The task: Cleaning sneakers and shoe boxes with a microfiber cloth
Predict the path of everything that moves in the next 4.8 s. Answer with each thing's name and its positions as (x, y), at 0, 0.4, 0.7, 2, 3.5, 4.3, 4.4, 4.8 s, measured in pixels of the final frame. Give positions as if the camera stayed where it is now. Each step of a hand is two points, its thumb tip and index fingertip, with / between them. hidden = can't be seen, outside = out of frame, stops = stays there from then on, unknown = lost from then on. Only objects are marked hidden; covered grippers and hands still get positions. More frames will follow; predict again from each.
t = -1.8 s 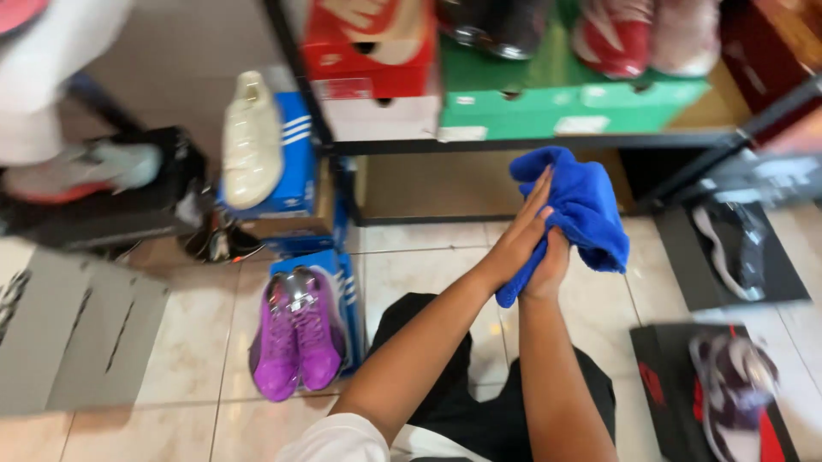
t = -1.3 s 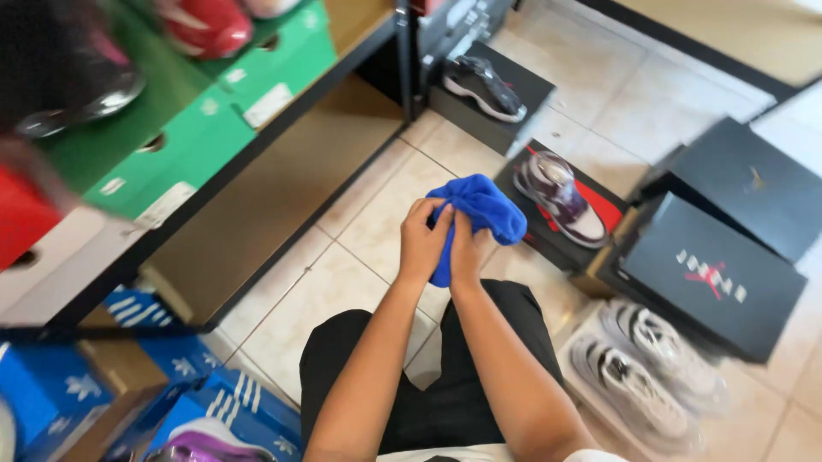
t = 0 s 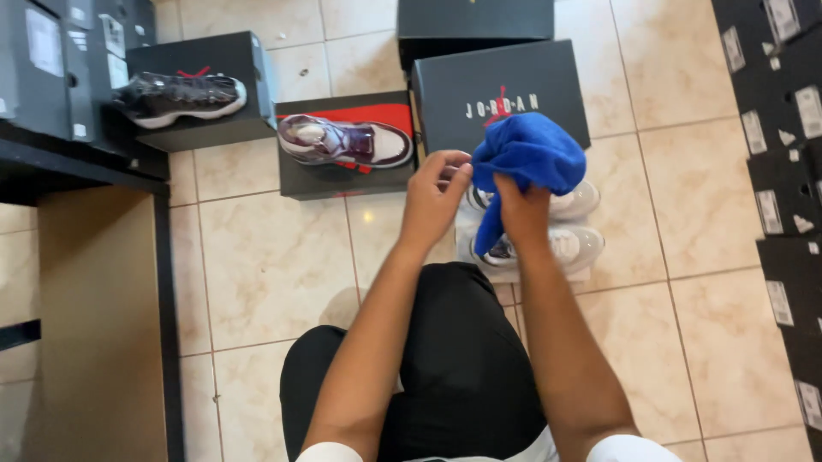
blue microfiber cloth: (527, 157) (629, 206) (623, 220) (582, 139) (440, 236) (448, 263) (513, 207) (610, 60)
white Adidas sneaker: (546, 246) (546, 246) (546, 246) (483, 150) (530, 225) (470, 117) (485, 117) (487, 191)
left hand: (469, 172)/(469, 165) (481, 196)/(480, 189) (489, 207)/(473, 201) (454, 233)/(449, 202) (434, 280)/(365, 227) (381, 259)/(397, 236) (385, 263)/(404, 240) (410, 296)/(399, 238)
right hand: (496, 180)/(516, 159) (599, 208)/(612, 200) (603, 222)/(620, 215) (541, 177)/(614, 123) (469, 251)/(473, 228) (458, 333)/(459, 260) (508, 289)/(522, 190) (639, 87)/(627, 81)

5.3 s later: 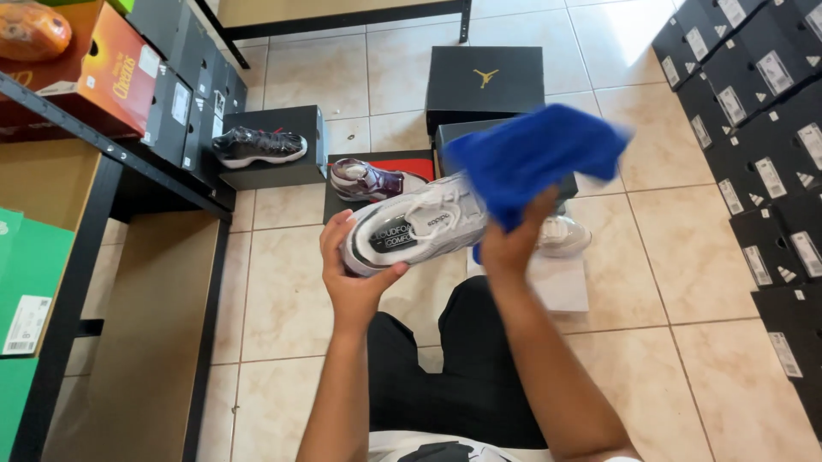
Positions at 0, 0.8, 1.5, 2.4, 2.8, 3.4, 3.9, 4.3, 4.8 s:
blue microfiber cloth: (533, 157) (445, 192) (490, 182) (590, 265) (590, 247) (681, 208) (683, 232) (581, 197) (466, 220)
white Adidas sneaker: (430, 223) (404, 259) (431, 222) (530, 254) (531, 247) (539, 270) stops
white Adidas sneaker: (557, 236) (557, 236) (557, 236) (557, 236) (557, 236) (551, 135) (540, 153) (488, 184) (460, 169)
left hand: (413, 265)/(355, 222) (395, 302)/(351, 252) (434, 243)/(388, 224) (500, 265)/(486, 232) (496, 249)/(486, 232) (492, 206)/(477, 207) (465, 207)/(451, 197) (432, 221)/(414, 199) (385, 221)/(400, 202)
right hand: (493, 209)/(529, 180) (471, 224)/(484, 228) (485, 230)/(515, 178) (593, 271)/(606, 267) (595, 261)/(604, 250) (697, 224)/(708, 205) (715, 238)/(700, 219) (530, 219)/(546, 194) (447, 262)/(461, 228)

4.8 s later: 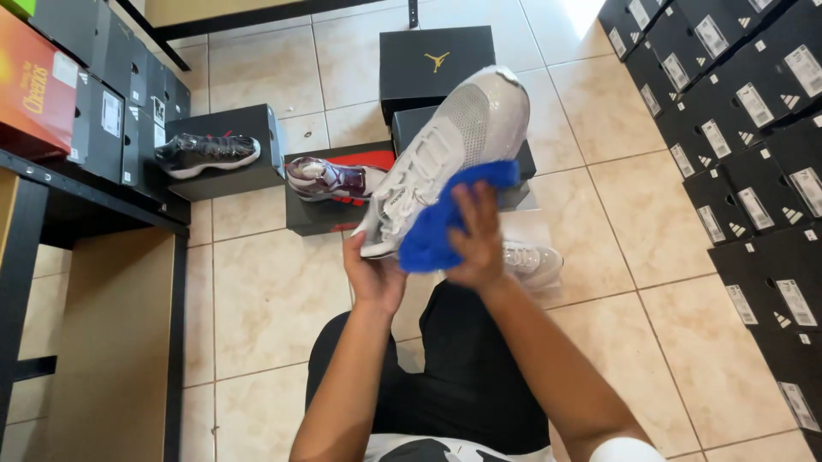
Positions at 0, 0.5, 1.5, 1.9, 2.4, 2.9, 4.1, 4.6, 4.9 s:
blue microfiber cloth: (447, 216) (488, 221) (532, 181) (550, 226) (493, 262) (524, 136) (482, 281) (558, 255) (563, 317)
white Adidas sneaker: (443, 160) (477, 172) (410, 262) (441, 260) (470, 245) (460, 227) (513, 192) (498, 229) (475, 248)
left hand: (360, 224)/(375, 202) (390, 237)/(409, 216) (395, 264)/(311, 234) (375, 269)/(357, 235) (375, 263)/(396, 223) (368, 260)/(389, 229) (454, 280)/(395, 236) (427, 350)/(409, 275) (341, 322)/(342, 264)
right hand: (431, 262)/(442, 224) (497, 221)/(506, 203) (523, 191)/(511, 175) (506, 211)/(508, 188) (435, 250)/(454, 211) (446, 203)/(486, 140) (416, 299)/(421, 259) (474, 284)/(481, 252) (488, 288)/(493, 255)

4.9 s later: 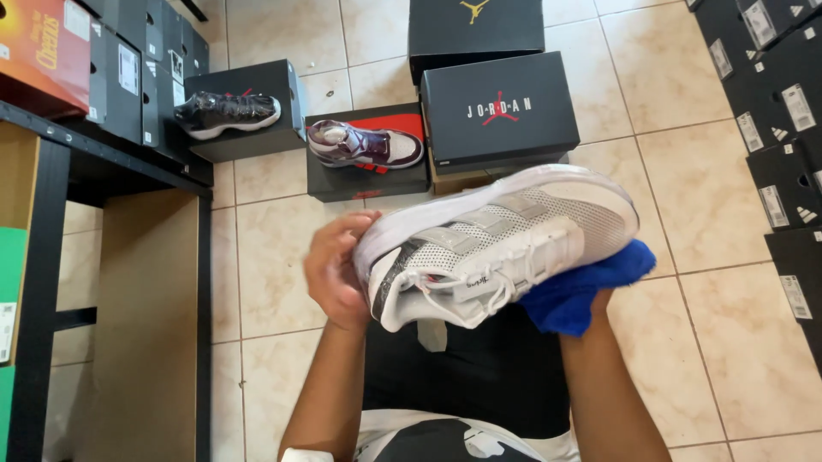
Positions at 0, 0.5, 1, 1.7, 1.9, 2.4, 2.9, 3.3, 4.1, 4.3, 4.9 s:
blue microfiber cloth: (581, 290) (564, 322) (559, 317) (514, 211) (500, 207) (500, 225) (578, 212) (606, 213) (573, 210) (571, 211) (546, 108)
white Adidas sneaker: (495, 244) (497, 263) (503, 257) (443, 251) (436, 256) (448, 263) (465, 228) (529, 184) (523, 180) (521, 180) (480, 108)
left hand: (348, 298)/(348, 237) (361, 221)/(383, 226) (344, 280)/(391, 228) (369, 260)/(379, 215) (359, 267)/(370, 219) (403, 265)/(401, 217) (358, 246)/(373, 207) (447, 170)/(452, 153) (480, 173)/(463, 170) (489, 181)/(467, 170) (442, 100)/(430, 103)
right hand: (503, 258)/(509, 225) (524, 262)/(531, 225) (517, 240)/(528, 184) (433, 267)/(417, 214) (455, 250)/(430, 204) (457, 269)/(437, 226) (546, 220)/(546, 199) (606, 192)/(609, 179) (583, 173)/(587, 163) (583, 173)/(591, 163) (554, 101)/(553, 84)

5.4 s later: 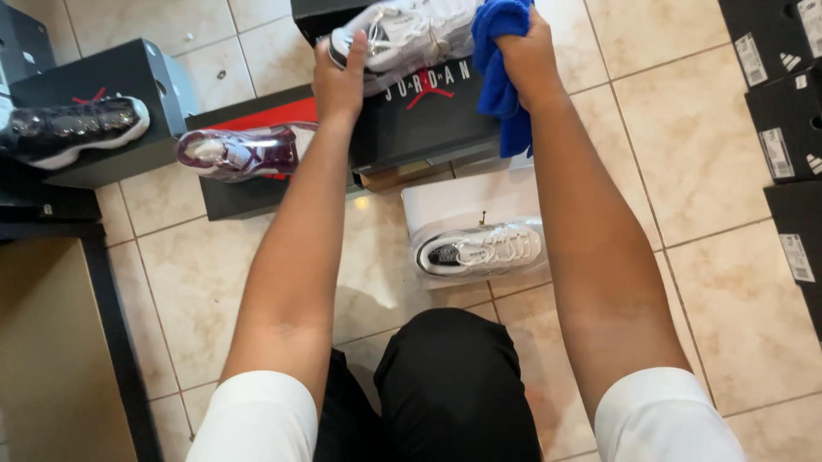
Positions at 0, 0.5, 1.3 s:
blue microfiber cloth: (501, 62) (581, 219) (546, 88)
white Adidas sneaker: (483, 250) (485, 243) (453, 121)
white Adidas sneaker: (411, 36) (430, 18) (430, 18)
left hand: (358, 36)/(339, 41) (448, 246)/(429, 218) (408, 136)/(358, 102)
right hand: (500, 30)/(496, 19) (577, 228)/(583, 209) (557, 90)/(560, 61)

